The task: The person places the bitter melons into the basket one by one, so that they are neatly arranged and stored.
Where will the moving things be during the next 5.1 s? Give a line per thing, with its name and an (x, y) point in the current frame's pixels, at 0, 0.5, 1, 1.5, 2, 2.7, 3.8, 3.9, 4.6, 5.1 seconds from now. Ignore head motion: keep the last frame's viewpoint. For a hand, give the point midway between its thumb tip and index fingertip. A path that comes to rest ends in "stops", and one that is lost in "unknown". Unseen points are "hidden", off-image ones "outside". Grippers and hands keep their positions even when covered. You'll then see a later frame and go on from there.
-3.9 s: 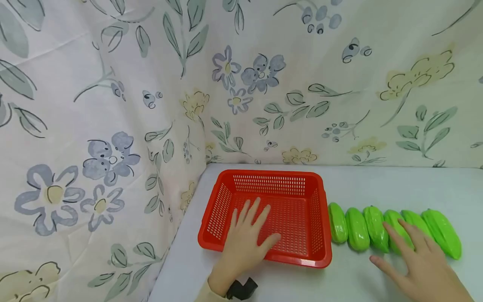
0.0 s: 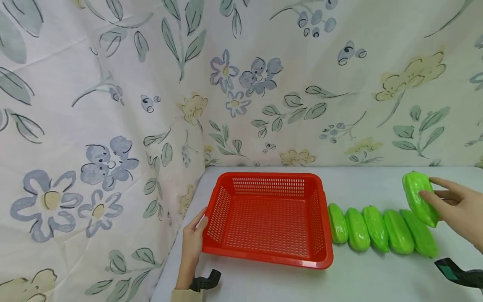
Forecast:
green bitter melon: (420, 198) (350, 189) (297, 191) (260, 194) (233, 194) (234, 204) (234, 213) stops
right hand: (432, 185) (357, 176) (301, 178) (262, 182) (236, 183) (235, 195) (233, 209) (233, 209) (235, 211) (239, 202)

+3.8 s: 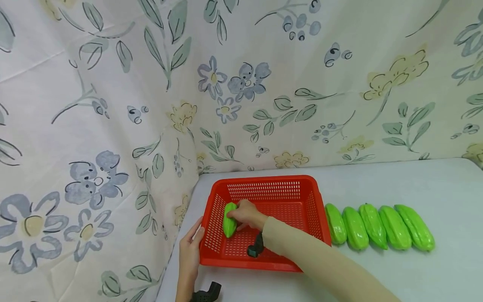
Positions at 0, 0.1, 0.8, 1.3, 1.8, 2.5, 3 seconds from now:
right hand: (228, 216) (229, 216) (231, 218) (235, 208) (232, 192) (256, 191) (297, 187)

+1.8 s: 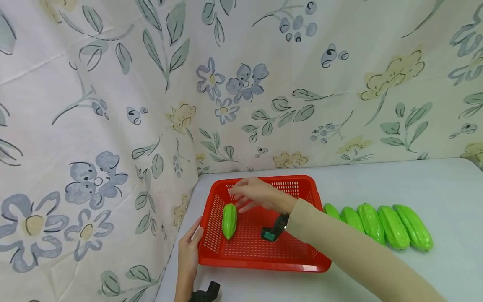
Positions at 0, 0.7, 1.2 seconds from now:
right hand: (230, 192) (254, 191) (295, 187)

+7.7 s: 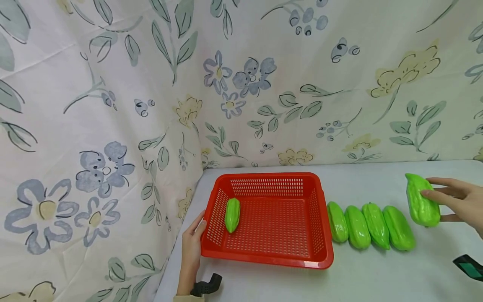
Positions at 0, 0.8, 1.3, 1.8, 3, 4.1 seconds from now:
green bitter melon: (423, 200) (341, 194) (306, 193) (287, 195) (244, 197) (244, 207)
right hand: (434, 184) (345, 180) (308, 181) (288, 182) (244, 186) (243, 195)

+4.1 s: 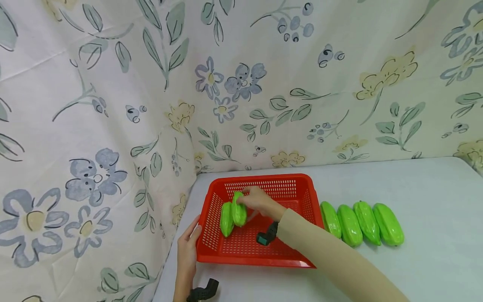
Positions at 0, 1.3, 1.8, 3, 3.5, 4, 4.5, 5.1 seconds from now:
right hand: (237, 198) (238, 208) (235, 197) (227, 189) (244, 186) (271, 181) (309, 177) (355, 174)

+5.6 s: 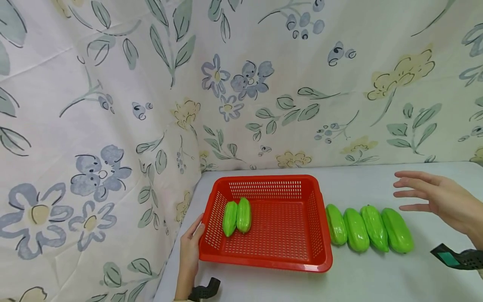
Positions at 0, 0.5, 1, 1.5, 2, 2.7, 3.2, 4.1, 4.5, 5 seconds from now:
green bitter melon: (397, 231) (397, 231) (397, 231) (397, 231) (398, 230) (397, 231) (399, 227) (416, 204) (418, 200) (386, 202)
right hand: (402, 178) (409, 183) (409, 198) (400, 210) (394, 214) (394, 215) (397, 211) (421, 186) (422, 182) (387, 184)

